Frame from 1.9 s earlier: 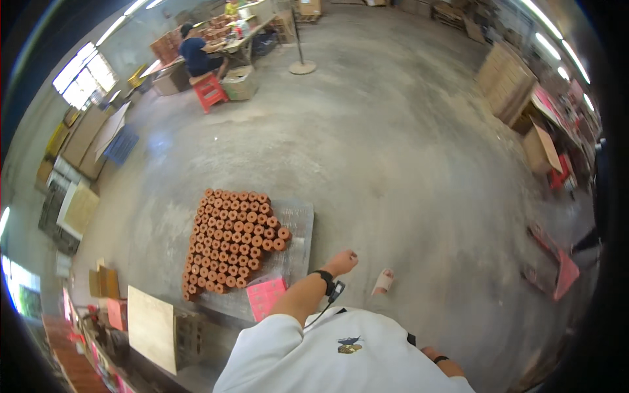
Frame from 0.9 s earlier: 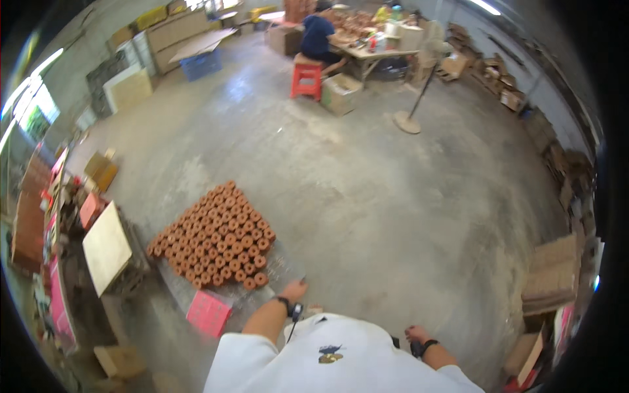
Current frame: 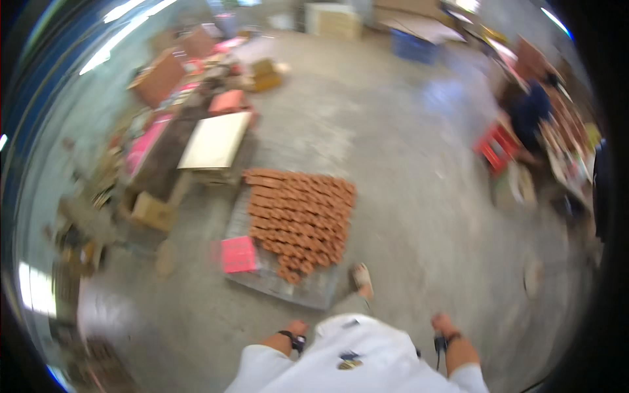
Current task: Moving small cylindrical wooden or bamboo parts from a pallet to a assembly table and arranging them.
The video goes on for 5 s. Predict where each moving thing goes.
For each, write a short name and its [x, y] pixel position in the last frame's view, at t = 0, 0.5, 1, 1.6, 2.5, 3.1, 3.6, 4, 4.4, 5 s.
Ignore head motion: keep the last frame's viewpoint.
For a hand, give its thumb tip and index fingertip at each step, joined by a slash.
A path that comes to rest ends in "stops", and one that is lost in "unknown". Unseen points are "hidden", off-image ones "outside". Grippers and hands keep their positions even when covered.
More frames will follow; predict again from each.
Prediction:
left hand: [320, 325]/[316, 325] [350, 252]/[350, 254] [357, 298]/[356, 302] [363, 278]/[365, 281] [327, 308]/[324, 311] [306, 288]/[299, 281] [309, 285]/[305, 272] [306, 287]/[302, 271] stops
right hand: [440, 324]/[441, 326] [454, 248]/[455, 251] [411, 197]/[413, 198] [393, 186]/[393, 187] [375, 220]/[377, 220] [378, 265]/[380, 265] [370, 283]/[373, 282] [360, 284]/[364, 284] [352, 281]/[354, 282] [346, 283]/[349, 283]

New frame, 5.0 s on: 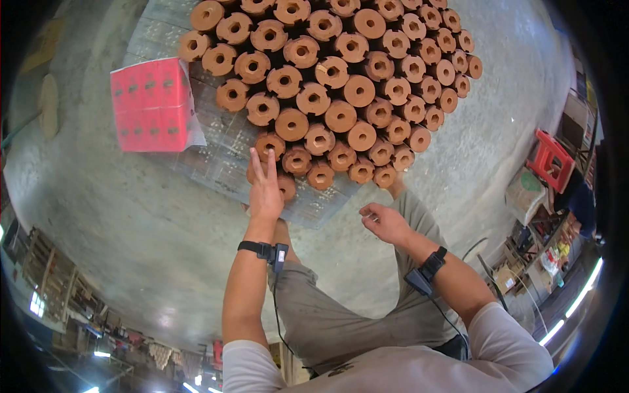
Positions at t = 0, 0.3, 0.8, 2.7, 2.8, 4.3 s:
bunch of three brown cylinders: [268, 169] [268, 169] [270, 165] [257, 282] [257, 281] [283, 302]
left hand: [275, 192]/[269, 150] [270, 186]/[269, 147] [278, 183]/[271, 148] [264, 295]/[243, 283] [264, 295]/[243, 282] [293, 311]/[274, 305]
right hand: [364, 221]/[364, 213] [355, 215]/[354, 202] [348, 209]/[346, 192] [332, 175]/[308, 159] [332, 176]/[308, 159] [328, 179]/[311, 170]

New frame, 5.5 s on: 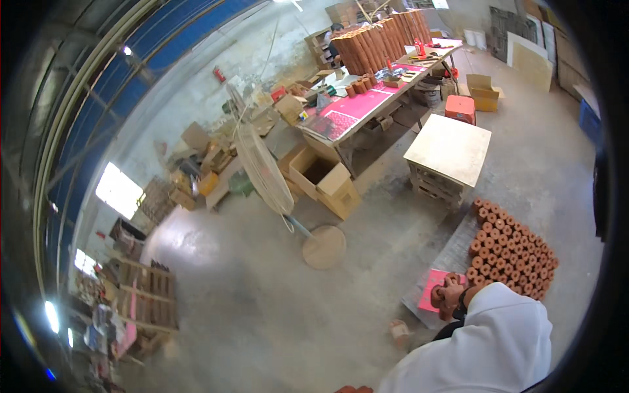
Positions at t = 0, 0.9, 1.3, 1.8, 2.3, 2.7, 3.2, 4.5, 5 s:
bunch of three brown cylinders: [354, 389] [339, 210] [346, 139] [343, 112] [349, 102] [349, 93] stops
bunch of four brown cylinders: [447, 295] [452, 230] [447, 181] [405, 123] [379, 98] stops
left hand: outside [340, 226]/[336, 218] [346, 154]/[344, 144] [346, 123]/[348, 116] [353, 111]/[356, 107] [354, 102]/[357, 101] [353, 104]/[354, 100] [351, 103]/[341, 106] [354, 107]/[348, 106]
right hand: [442, 300]/[439, 291] [441, 239]/[446, 226] [442, 187]/[441, 180] [405, 127]/[403, 122] [379, 101]/[375, 100] stops

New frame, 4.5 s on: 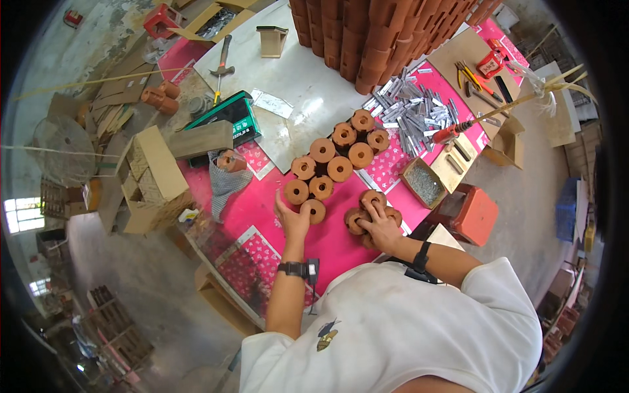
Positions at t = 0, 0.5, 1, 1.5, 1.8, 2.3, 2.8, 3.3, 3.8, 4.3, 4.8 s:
bunch of three brown cylinders: [310, 196] [309, 197] [296, 192] [301, 192] stops
bunch of four brown cylinders: [371, 217] [372, 216] [372, 216] [372, 215] [373, 215] [373, 214] [375, 214] [292, 236] [281, 203] stops
left hand: [307, 202]/[279, 192] [312, 213]/[295, 192] [298, 204]/[281, 188] [304, 202]/[287, 184] [304, 200]/[287, 180] [307, 198]/[287, 178] [305, 243]/[288, 232] [273, 258]/[269, 251] [277, 225]/[268, 216] [278, 218]/[269, 211] [280, 253]/[266, 249]
right hand: [371, 233]/[360, 224] [372, 232]/[361, 223] [372, 233]/[360, 224] [374, 233]/[361, 223] [374, 232]/[362, 222] [374, 234]/[362, 221] [376, 232]/[365, 219] [298, 250]/[284, 243] [281, 227]/[268, 208] [282, 229]/[266, 208] [349, 265]/[335, 253]

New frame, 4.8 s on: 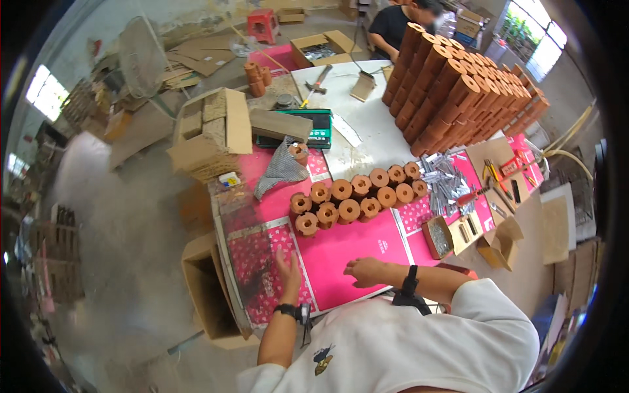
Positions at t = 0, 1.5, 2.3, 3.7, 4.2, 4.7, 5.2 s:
left hand: [293, 255]/[279, 249] [337, 373]/[341, 366] [368, 378]/[368, 371] [351, 384]/[352, 379] [351, 385]/[352, 381] [360, 391]/[361, 387] [371, 385]/[378, 380]
right hand: [355, 287]/[345, 273] [269, 376]/[266, 376] outside outside outside outside outside

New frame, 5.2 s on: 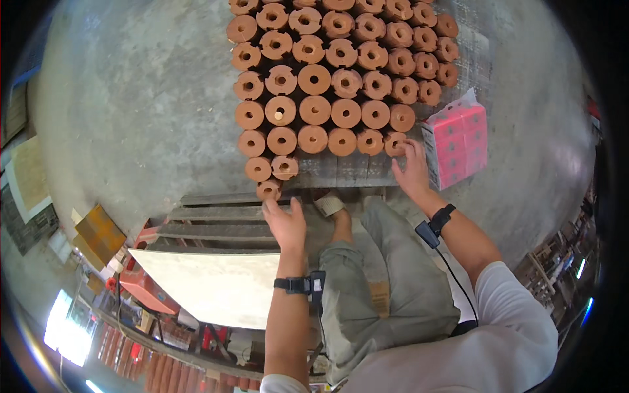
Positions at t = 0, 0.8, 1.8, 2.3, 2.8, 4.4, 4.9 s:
brown hollow cylinder: [268, 191] [265, 191] [318, 166] stops
left hand: [297, 201]/[278, 192] [279, 188]/[251, 188] [327, 184]/[308, 162] [336, 264]/[328, 252] [341, 267]/[333, 257] [333, 232]/[327, 219] [343, 226]/[338, 214]
right hand: [397, 162]/[402, 146] [408, 191]/[412, 177] [405, 179]/[410, 164] [378, 147]/[381, 117] [375, 142]/[379, 116] [378, 145]/[380, 119] [373, 148]/[372, 122]

